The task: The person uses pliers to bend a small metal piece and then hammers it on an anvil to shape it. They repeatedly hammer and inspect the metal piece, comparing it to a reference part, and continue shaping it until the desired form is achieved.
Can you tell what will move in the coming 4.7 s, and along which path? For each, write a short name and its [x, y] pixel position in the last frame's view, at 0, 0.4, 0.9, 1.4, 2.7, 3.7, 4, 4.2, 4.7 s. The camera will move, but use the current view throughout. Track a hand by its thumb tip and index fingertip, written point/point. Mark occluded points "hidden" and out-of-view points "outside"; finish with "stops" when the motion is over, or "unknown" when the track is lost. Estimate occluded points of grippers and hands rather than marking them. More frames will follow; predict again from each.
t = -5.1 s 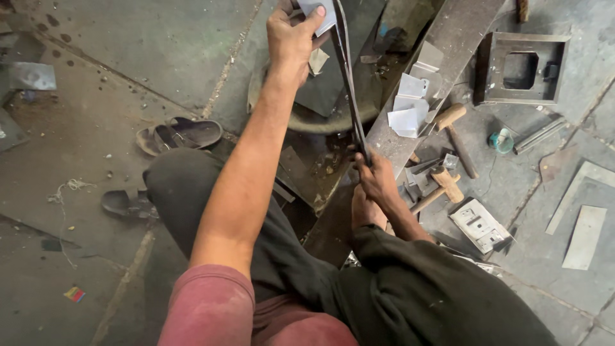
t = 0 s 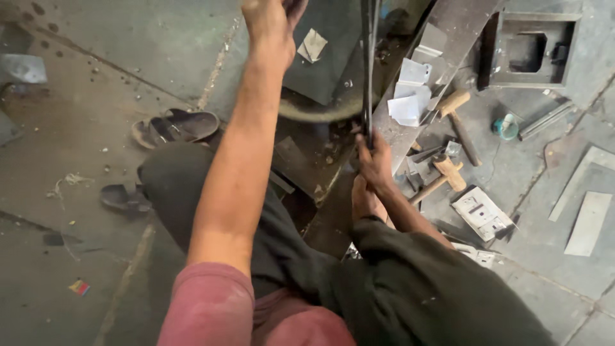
long metal snips: [369, 62] [354, 50] [338, 33] stops
small sheet metal piece: [297, 9] [324, 3] [399, 41] hidden [350, 106] [343, 95] [336, 94] [332, 92] [331, 100]
left hand: outside [324, 19]/[322, 5] [383, 57]/[385, 42] [406, 24]/[410, 13] [349, 111]/[349, 90] [341, 101]/[341, 82] [335, 98]/[335, 79] [331, 97]/[332, 81] [330, 103]/[331, 94]
right hand: [358, 137]/[358, 132] [347, 96]/[354, 87] [339, 148]/[337, 138] unknown

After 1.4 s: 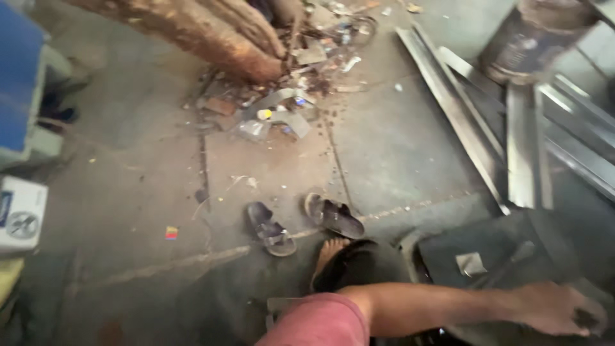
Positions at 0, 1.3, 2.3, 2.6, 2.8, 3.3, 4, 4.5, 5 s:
small sheet metal piece: hidden [477, 341] [475, 326] [469, 318] [470, 315] [463, 319] [483, 324] [480, 326] outside
left hand: [597, 341]/[605, 336] [473, 344]/[485, 328] [472, 329]/[481, 314] [466, 320]/[477, 307] [467, 318]/[475, 307] [460, 320]/[466, 315] [481, 325]/[486, 319] [478, 327]/[483, 322] outside

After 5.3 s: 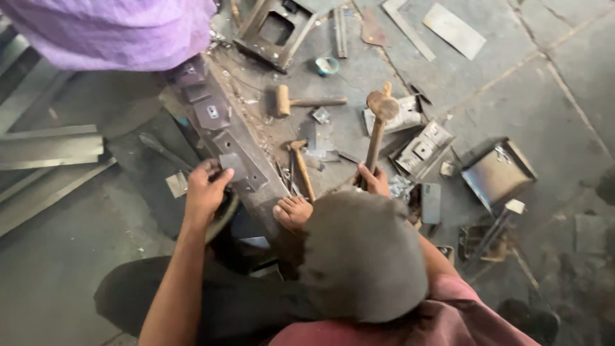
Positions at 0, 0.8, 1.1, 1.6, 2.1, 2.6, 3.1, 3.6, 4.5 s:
small sheet metal piece: [232, 166] [239, 147] [239, 155] [245, 153] [243, 152] [249, 151] [251, 150] [262, 166] [259, 166]
wooden mallet with protruding handle tip: [379, 125] [537, 220] [403, 206] [249, 182] [248, 193] [236, 166] [230, 137] [248, 152] [255, 153]
left hand: [231, 171]/[229, 163] [236, 147]/[230, 141] [239, 154]/[234, 153] [244, 153]/[229, 150] [246, 152]/[235, 151] [247, 150]/[236, 151] [249, 149]/[238, 150] [262, 166]/[249, 167] [271, 176]/[252, 152]
right hand: [362, 165]/[363, 171] [485, 222]/[488, 228] [402, 204]/[405, 198] [300, 183]/[309, 173] [302, 189]/[304, 175] [281, 168]/[292, 162] [262, 162]/[267, 147] [269, 177]/[275, 158] [268, 171]/[273, 155]

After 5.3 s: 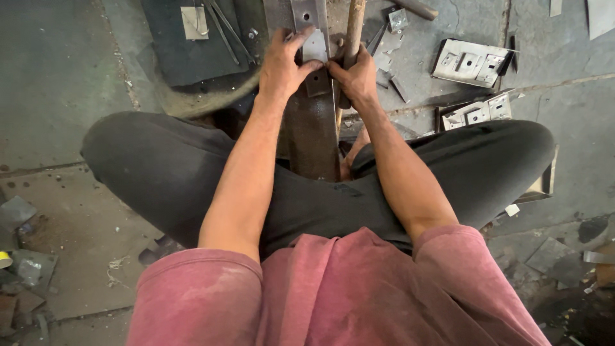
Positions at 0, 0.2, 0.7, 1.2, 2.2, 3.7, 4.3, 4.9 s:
small sheet metal piece: [313, 46] [314, 46] [315, 44] [314, 44] [311, 44] [309, 41] [310, 46] [303, 22]
wooden mallet with protruding handle tip: [355, 24] [355, 24] [371, 23] [395, 41] [364, 62] [385, 46] [403, 40] [401, 39]
left hand: [324, 64]/[315, 21] [323, 64]/[316, 23] [324, 58]/[313, 22] [324, 60]/[312, 27] [320, 62]/[310, 31] [321, 58]/[308, 25] [318, 68]/[309, 25] [301, 16]/[291, 0]
right hand: [322, 56]/[339, 40] [321, 56]/[339, 39] [350, 57]/[352, 64] [367, 85]/[374, 88] [354, 98]/[361, 112] [353, 99]/[361, 105] [360, 71]/[371, 75] [352, 79]/[358, 83]

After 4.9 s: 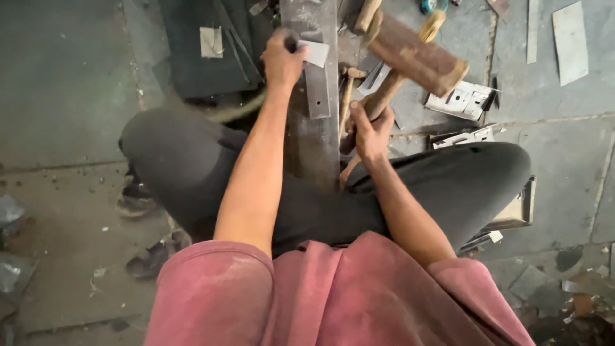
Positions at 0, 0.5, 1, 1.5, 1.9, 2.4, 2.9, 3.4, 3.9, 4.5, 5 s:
small sheet metal piece: [313, 53] [313, 42] [312, 41] [312, 41] [312, 41] [311, 41] [310, 41] [308, 40] [307, 41] [306, 40] [315, 43]
wooden mallet with protruding handle tip: [399, 74] [388, 68] [373, 65] [373, 57] [380, 49] [356, 53] [371, 44] [355, 52] [362, 48] [351, 42] [362, 83]
left hand: [312, 48]/[304, 34] [311, 31]/[306, 21] [314, 35]/[304, 25] [314, 36]/[306, 28] [314, 34]/[304, 25] [313, 36]/[303, 31] [311, 37]/[301, 31] [309, 36]/[300, 31] [308, 35]/[297, 31] [307, 34]/[298, 33] [319, 40]/[313, 29]
right hand: [354, 104]/[359, 108] [361, 100]/[369, 104] [357, 99]/[361, 102] [358, 91]/[362, 94] [359, 80]/[361, 84] [351, 76]/[353, 83] [360, 70]/[361, 84] [356, 77]/[361, 86] [353, 78]/[358, 86] [348, 69]/[354, 80] [362, 113]/[369, 123]

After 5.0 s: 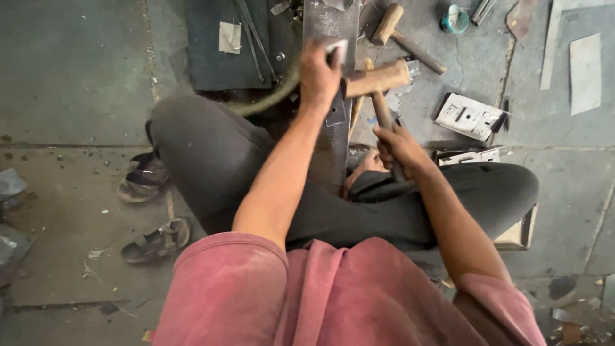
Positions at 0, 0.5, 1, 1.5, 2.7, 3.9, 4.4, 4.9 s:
small sheet metal piece: [336, 52] [333, 24] [304, 62] [327, 91] stops
wooden mallet with protruding handle tip: [379, 97] [381, 92] [379, 103] [387, 107] [375, 106] [374, 111] [373, 110] [375, 104]
left hand: [340, 49]/[336, 38] [338, 11]/outside [311, 62]/[306, 52] [332, 87]/[318, 77] [330, 87]/[316, 80] [332, 85]/[312, 72] stops
right hand: [376, 127]/[382, 138] [370, 122]/[376, 132] [366, 128]/[372, 134] [370, 128]/[375, 136] [363, 137]/[371, 133] [359, 137]/[364, 141] [356, 139]/[362, 143] [358, 135]/[364, 135]

